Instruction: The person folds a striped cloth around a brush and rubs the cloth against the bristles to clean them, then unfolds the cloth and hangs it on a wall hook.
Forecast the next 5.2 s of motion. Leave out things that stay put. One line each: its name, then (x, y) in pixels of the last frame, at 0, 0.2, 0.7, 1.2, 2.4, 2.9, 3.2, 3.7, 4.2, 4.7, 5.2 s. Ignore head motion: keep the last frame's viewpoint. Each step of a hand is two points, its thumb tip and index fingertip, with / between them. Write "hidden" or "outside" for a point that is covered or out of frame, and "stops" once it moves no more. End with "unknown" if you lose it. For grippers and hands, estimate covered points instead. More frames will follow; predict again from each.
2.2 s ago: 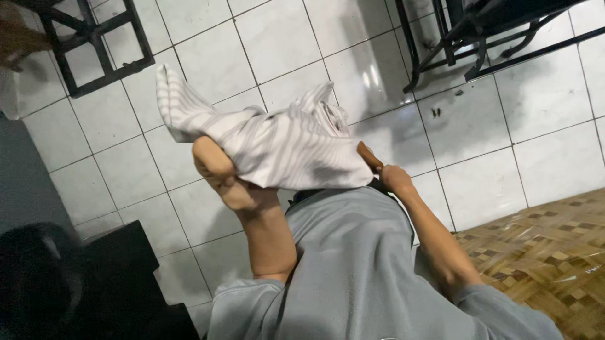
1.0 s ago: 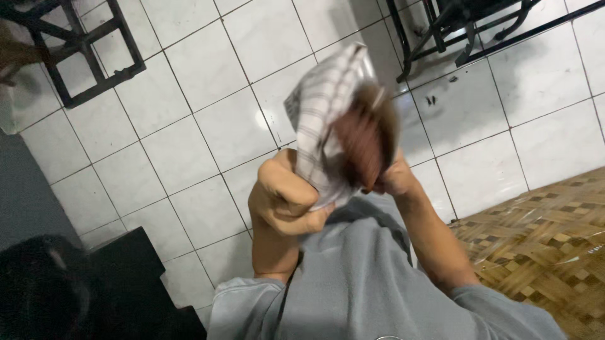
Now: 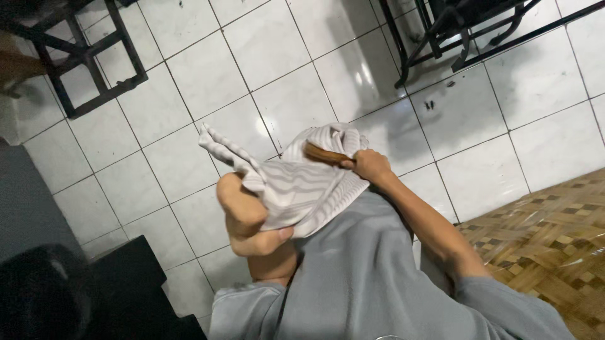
white and grey striped cloth: (293, 184) (276, 171) (302, 175) (292, 161) (253, 158) (279, 151) (253, 166) (267, 151) (246, 154) (229, 143) (246, 142)
wooden brush with reddish bristles: (326, 155) (367, 152) (286, 147) (358, 95) (317, 152) (354, 78) (330, 165) (320, 93) (340, 131) (282, 125) (323, 72)
left hand: (290, 220)/(250, 224) (269, 214)/(230, 223) (304, 219)/(257, 208) (288, 192)/(233, 203) (254, 177)/(242, 169) (272, 158)/(258, 133) (228, 158)/(198, 132) (236, 130)/(211, 105) (192, 144)/(153, 122) (200, 139)/(159, 116) (200, 137)/(159, 113)
right hand: (341, 165)/(353, 169) (373, 159)/(382, 162) (331, 161)/(332, 173) (374, 134)/(367, 151) (335, 163)/(345, 167) (368, 130)/(356, 158) (330, 165)/(338, 169) (347, 149)/(339, 173) (354, 142)/(366, 152) (320, 151)/(323, 157) (357, 123)/(352, 144)

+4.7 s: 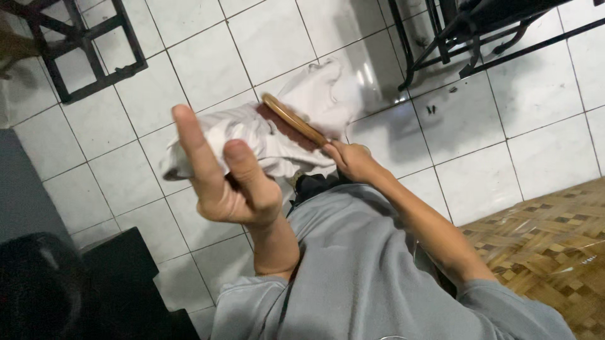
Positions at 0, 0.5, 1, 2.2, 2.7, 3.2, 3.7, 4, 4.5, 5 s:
white and grey striped cloth: (265, 142) (281, 141) (280, 159) (338, 157) (359, 157) (374, 140) (379, 133) (363, 133) (333, 128) (339, 113)
wooden brush with reddish bristles: (293, 123) (340, 71) (349, 154) (441, 80) (467, 80) (402, 64) (458, 51) (389, 49) (346, 155) (381, 101)
left hand: (235, 136)/(197, 110) (233, 134)/(195, 107) (245, 142)/(206, 119) (319, 156)/(324, 142) (352, 152)/(357, 141) (363, 154)/(360, 131) (351, 175)/(351, 171) (386, 163)/(385, 168) (311, 97)/(326, 112) (327, 119)/(340, 134)
right hand: (331, 151)/(331, 157) (373, 124)/(365, 146) (359, 161)/(370, 172) (388, 162)/(395, 159) (407, 159)/(418, 158) (404, 134)/(410, 121) (436, 105)/(443, 103) (386, 92)/(399, 104) (361, 159)/(361, 169) (395, 136)/(380, 155)

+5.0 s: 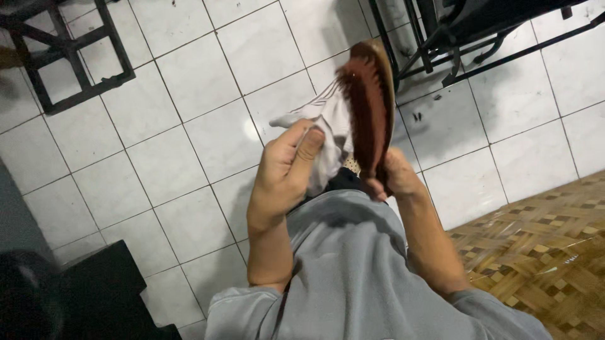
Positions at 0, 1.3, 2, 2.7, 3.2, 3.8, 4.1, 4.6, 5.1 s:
white and grey striped cloth: (326, 127) (322, 189) (289, 190) (283, 198) (319, 202) (280, 218) (337, 192) (275, 231) (299, 191)
wooden brush with reddish bristles: (369, 113) (353, 139) (362, 174) (324, 164) (344, 108) (351, 146) (331, 97) (359, 171) (352, 103)
left hand: (315, 134)/(328, 147) (314, 201)/(321, 168) (255, 183)/(213, 156) (268, 170)/(225, 130) (314, 156)/(290, 114) (245, 172)/(191, 131) (334, 205)/(330, 148) (259, 200)/(229, 139) (293, 192)/(280, 126)
right hand: (382, 147)/(368, 165) (365, 157)/(371, 167) (360, 171)/(370, 182) (335, 167)/(348, 173) (351, 155)/(333, 172) (362, 158)/(365, 176) (354, 163)/(335, 169) (361, 172)/(372, 184) (371, 139)/(361, 155)

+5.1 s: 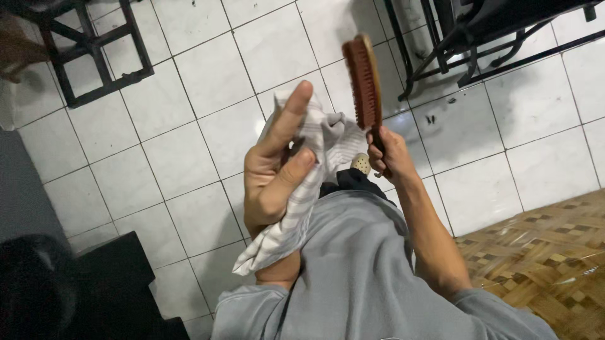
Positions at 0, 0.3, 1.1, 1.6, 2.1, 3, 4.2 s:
white and grey striped cloth: (317, 161) (296, 189) (308, 175) (293, 171) (264, 193) (245, 204) (284, 152)
wooden brush with reddish bristles: (366, 94) (322, 148) (336, 115) (344, 95) (337, 160) (358, 173) (371, 82)
left hand: (311, 160)/(300, 96) (304, 157)/(301, 102) (297, 142)/(283, 83) (277, 149)/(226, 78) (236, 178)/(167, 100) (194, 185)/(119, 122) (258, 104)/(210, 59)
right hand: (384, 130)/(373, 147) (340, 151)/(341, 164) (327, 156)/(325, 158) (360, 135)/(356, 149) (346, 167)/(346, 164) (352, 182)/(347, 169) (369, 147)/(359, 164)

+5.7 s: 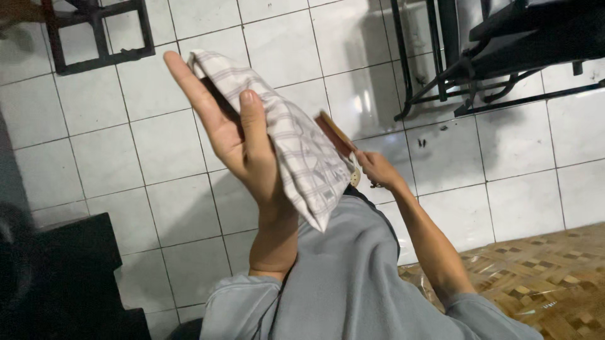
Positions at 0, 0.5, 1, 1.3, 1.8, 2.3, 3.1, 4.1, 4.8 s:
white and grey striped cloth: (293, 142) (301, 130) (297, 120) (287, 132) (303, 150) (295, 175) (308, 152) (318, 132) (359, 138)
wooden brush with reddish bristles: (337, 137) (340, 174) (383, 113) (302, 143) (349, 101) (359, 186) (344, 132) (361, 127) (401, 101)
left hand: (248, 91)/(165, 67) (261, 89)/(172, 63) (264, 91)/(188, 64) (251, 99)/(172, 72) (266, 106)/(205, 76) (250, 120)/(176, 77) (299, 158)/(276, 128) (354, 128)/(354, 147) (347, 128)/(349, 138)
right hand: (358, 154)/(362, 167) (332, 175)/(335, 177) (379, 168)/(354, 181) (321, 171)/(318, 164) (360, 147)/(350, 162) (351, 183)/(357, 187) (336, 174)/(334, 171) (375, 181)/(359, 176) (386, 162)/(367, 175)

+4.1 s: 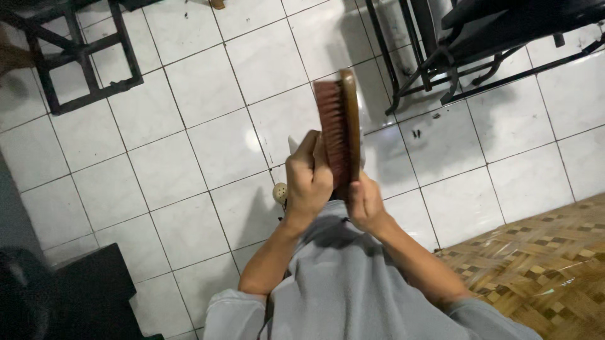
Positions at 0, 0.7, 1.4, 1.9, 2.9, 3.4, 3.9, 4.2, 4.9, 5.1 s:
white and grey striped cloth: (293, 145) (322, 151) (275, 199) (213, 208) (201, 181) (167, 168) (216, 164) (204, 179) (195, 186) (211, 171)
wooden brush with reddish bristles: (340, 132) (376, 102) (334, 142) (323, 173) (336, 161) (317, 169) (290, 120) (282, 129) (228, 139) (241, 122)
left hand: (326, 137)/(330, 155) (308, 143)/(313, 151) (215, 162)/(191, 144) (187, 201)/(173, 182) (233, 192)/(166, 160) (231, 166)/(169, 145) (186, 205)/(130, 168) (217, 185)/(184, 152) (210, 201)/(199, 199) (210, 190)/(207, 185)
right hand: (360, 183)/(346, 180) (370, 163)/(354, 178) (349, 163)/(354, 175) (335, 182)/(343, 183) (338, 170)/(346, 178) (304, 188)/(309, 194) (285, 184)/(295, 174) (250, 189)/(261, 193) (223, 189)/(225, 186) (239, 173)/(243, 174)

